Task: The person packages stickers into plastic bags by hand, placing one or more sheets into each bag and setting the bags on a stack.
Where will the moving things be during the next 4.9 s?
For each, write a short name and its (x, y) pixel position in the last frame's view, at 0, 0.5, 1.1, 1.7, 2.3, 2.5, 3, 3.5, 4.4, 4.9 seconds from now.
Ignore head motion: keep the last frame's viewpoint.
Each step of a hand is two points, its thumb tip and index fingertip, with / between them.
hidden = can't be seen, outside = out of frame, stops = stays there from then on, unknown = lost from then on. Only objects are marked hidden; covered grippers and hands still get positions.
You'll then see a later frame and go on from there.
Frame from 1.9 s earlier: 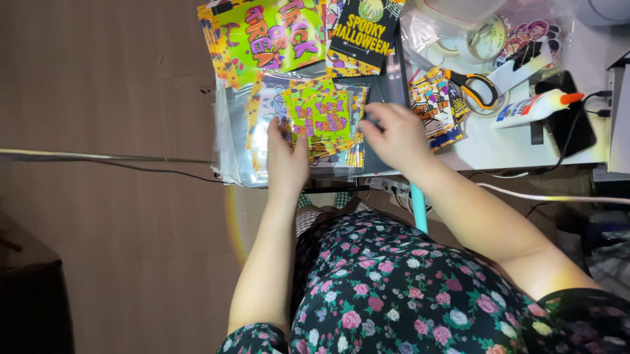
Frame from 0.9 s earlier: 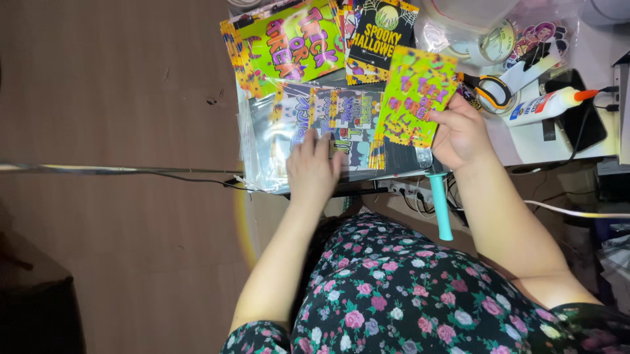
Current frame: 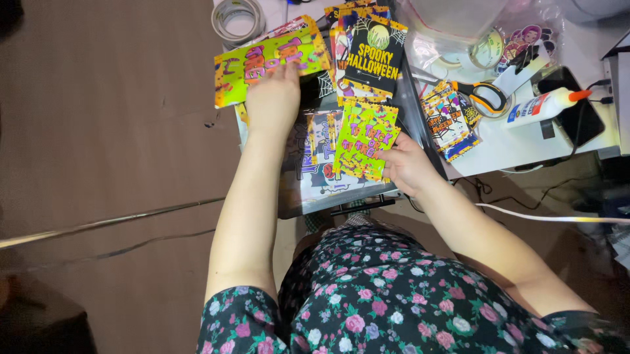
small green Trick or Treat sticker sheets: (366, 141) (423, 113) (407, 120) (373, 136) (368, 135) (378, 111) (356, 142) (344, 128) (461, 93) (506, 92)
large green Trick or Treat sticker sheet: (273, 65) (333, 113) (358, 148) (350, 125) (364, 128) (394, 80) (370, 130) (345, 107) (470, 63) (536, 60)
clear plastic bag: hidden hidden hidden hidden hidden hidden hidden hidden (316, 175) (323, 157)
left hand: (290, 85)/(288, 63) (350, 131)/(355, 106) (348, 159)/(343, 141) (333, 155)/(320, 137) (344, 153)/(325, 127) (347, 151)/(285, 132) (324, 161)/(310, 148) (328, 152)/(306, 137) (332, 221)/(329, 217) (294, 187)/(295, 188)
right hand: (377, 153)/(375, 133) (418, 139)/(419, 127) (410, 131)/(416, 125) (378, 142)/(386, 116) (370, 143)/(374, 120) (381, 126)/(390, 103) (407, 125)/(436, 91) (412, 124)/(437, 97) (455, 112)/(468, 97) (508, 110)/(519, 84)

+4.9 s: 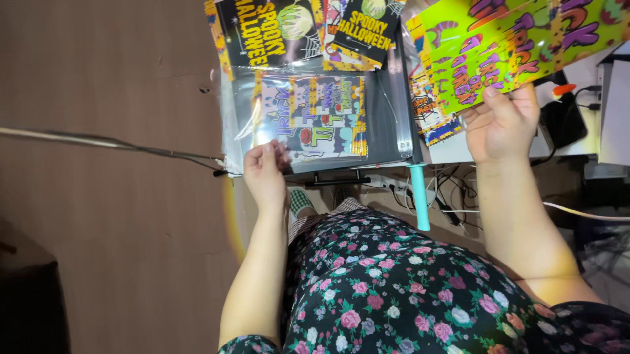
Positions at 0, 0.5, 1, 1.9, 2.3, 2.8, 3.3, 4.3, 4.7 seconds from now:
small green Trick or Treat sticker sheets: (487, 71) (487, 94) (481, 86) (476, 54) (432, 60) (429, 71) (433, 84) (460, 77) (486, 52)
large green Trick or Treat sticker sheet: (517, 34) (513, 65) (508, 59) (483, 24) (442, 27) (440, 36) (447, 45) (447, 40) (474, 20)
clear plastic bag: (300, 120) (308, 124) (317, 121) (376, 157) (340, 133) (334, 128) (334, 126) (343, 113) (348, 107)
left hand: (267, 147)/(268, 148) (347, 173)/(338, 153) (345, 167)/(350, 158) (363, 147)/(349, 143) (345, 98)/(329, 99) (337, 84)/(334, 88) (338, 75)/(330, 77) (353, 67)/(344, 57) (354, 64)/(343, 54)
right hand: (485, 89)/(501, 64) (480, 107)/(497, 86) (476, 106)/(492, 85) (486, 64)/(495, 20) (442, 81)/(440, 39) (435, 92)/(441, 49) (437, 103)/(440, 61) (467, 93)/(458, 50) (490, 67)/(485, 24)

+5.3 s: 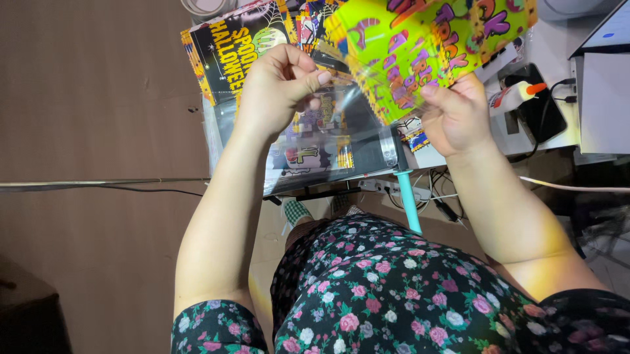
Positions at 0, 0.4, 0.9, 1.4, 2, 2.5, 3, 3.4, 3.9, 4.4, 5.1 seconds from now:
small green Trick or Treat sticker sheets: (425, 67) (419, 81) (423, 90) (390, 105) (377, 103) (330, 124) (321, 130) (308, 130) (301, 127) (298, 129) (343, 141)
large green Trick or Treat sticker sheet: (433, 34) (434, 42) (443, 49) (410, 69) (397, 70) (359, 99) (345, 120) (327, 118) (323, 111) (313, 117) (343, 128)
clear plastic bag: (330, 123) (331, 125) (330, 123) (336, 114) (360, 85) (336, 96) (348, 118) (334, 116) (338, 113) (340, 119) (353, 127)
left hand: (328, 74)/(308, 70) (326, 71)/(313, 62) (328, 67)/(313, 61) (350, 62)/(330, 56) (360, 146)/(338, 128) (310, 124)/(294, 111) (356, 162)/(343, 156) (316, 141)/(302, 136) (346, 147)/(329, 138) (344, 144)/(329, 138) (319, 148)/(302, 131)
right hand: (420, 89)/(425, 78) (422, 99)/(423, 61) (427, 105)/(427, 63) (395, 128)/(392, 96) (365, 122)/(369, 122) (405, 130)/(399, 104) (368, 140)/(372, 113) (373, 147)/(368, 139) (375, 132)/(381, 128) (437, 113)/(394, 106) (415, 115)/(411, 95)

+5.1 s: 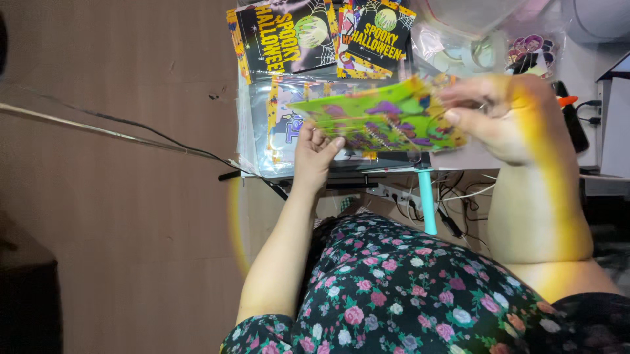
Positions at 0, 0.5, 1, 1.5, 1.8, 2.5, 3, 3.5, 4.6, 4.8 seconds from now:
small green Trick or Treat sticker sheets: (374, 131) (331, 108) (326, 116) (337, 108) stops
large green Trick or Treat sticker sheet: (379, 116) (301, 98) (315, 132) (318, 117) stops
clear plastic bag: (389, 116) (293, 81) (300, 131) (300, 119) stops
clear plastic bag: hidden hidden hidden (433, 49) (434, 47) (381, 105) (330, 118) (319, 127) (305, 134) (289, 136)
stack of small assorted Halloween sticker sheets: (451, 102) (451, 102) (451, 102) (451, 102) (451, 102) (451, 102) (451, 102) (451, 102) (477, 75) (482, 58)
left hand: (343, 141)/(327, 122) (342, 144)/(338, 138) (362, 164)/(350, 126) (369, 158)/(353, 119) (365, 162)/(356, 133) (377, 141)/(338, 75) (323, 140)/(306, 106) (326, 119)/(338, 88) (362, 129)/(359, 106) (394, 137)/(375, 104)
right hand: (447, 114)/(445, 94) (349, 136)/(349, 107) (358, 91)/(351, 77) (436, 47)/(446, 36) (452, 37)/(454, 25) (425, 104)/(445, 112) (383, 89)/(383, 99) (464, 61)/(466, 61) (454, 112)/(469, 104) (463, 103)/(461, 91)

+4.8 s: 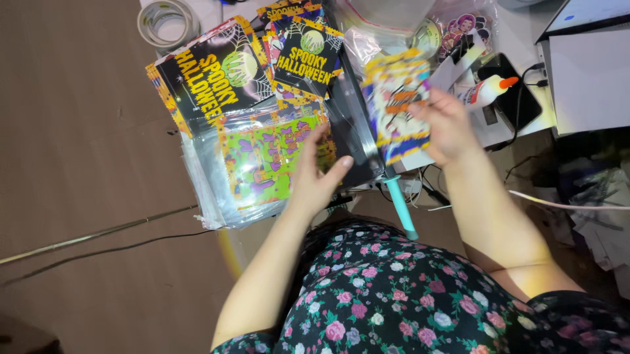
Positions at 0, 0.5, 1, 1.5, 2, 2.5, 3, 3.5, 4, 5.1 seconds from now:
stack of small assorted Halloween sticker sheets: (402, 105) (319, 164) (307, 168) (302, 166) (306, 170) (297, 172) (301, 166) (412, 95) (393, 87) (368, 95)
small black Spooky Halloween sticker sheets: hidden hidden hidden hidden hidden hidden (361, 104) (457, 80) (432, 80) (328, 72)
left hand: (351, 159)/(326, 125) (338, 171)/(317, 154) (303, 162)/(299, 149) (307, 165)/(291, 154) (305, 166)/(297, 150) (320, 172)/(294, 149) (312, 168)/(288, 149) (405, 104)/(395, 72) (387, 98)/(378, 80) (258, 68)/(263, 61)
right hand: (409, 108)/(405, 95) (333, 156)/(337, 126) (335, 154)/(330, 134) (350, 143)/(337, 126) (338, 158)/(326, 143) (338, 126)/(344, 122) (379, 81)/(384, 82) (485, 64)/(495, 53) (452, 69)/(475, 50) (336, 75)/(345, 65)

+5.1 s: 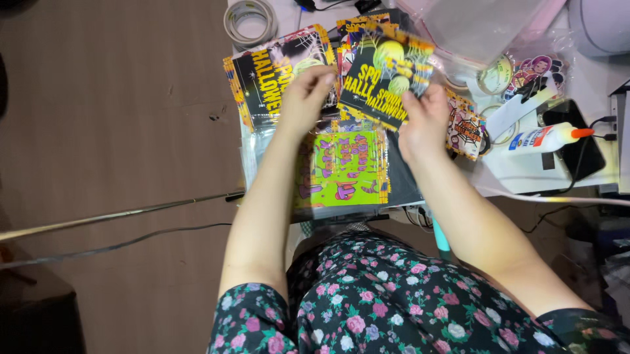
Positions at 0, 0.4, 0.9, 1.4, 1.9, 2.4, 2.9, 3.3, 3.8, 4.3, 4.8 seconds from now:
clear plastic bag: (320, 167) (320, 167) (320, 167) (320, 167) (320, 167) (320, 167) (320, 167) (320, 167) (313, 156) (344, 159) (344, 161)
small black Spooky Halloween sticker sheets: (396, 90) (372, 129) (370, 96) (351, 137) (401, 94) (396, 130) (355, 145) (371, 115) (507, 104) (508, 108) (551, 109)
medium black Spooky Halloween sticker sheet: (379, 74) (357, 116) (355, 81) (334, 128) (384, 74) (372, 117) (350, 137) (373, 102) (511, 82) (518, 81) (552, 78)
large black Spooky Halloween sticker sheet: (281, 74) (288, 80) (290, 75) (278, 47) (270, 65) (304, 100) (347, 136) (385, 92) (533, 63) (539, 63) (547, 57)
left hand: (333, 77)/(336, 69) (278, 90)/(254, 59) (257, 58)/(251, 55) (237, 33)/(231, 30) (236, 110)/(242, 121) (277, 148)/(277, 155) (317, 166)/(297, 149) (312, 157)/(284, 136) (357, 195)/(366, 185) (351, 174)/(338, 153) (327, 164)/(308, 136)
right hand: (404, 94)/(415, 86) (380, 132)/(392, 124) (378, 100)/(389, 91) (361, 139)/(369, 129) (414, 93)/(421, 87) (406, 123)/(411, 113) (361, 145)/(374, 123) (379, 128)/(391, 106) (509, 104)/(554, 81) (518, 110)/(562, 73) (562, 116)/(601, 61)

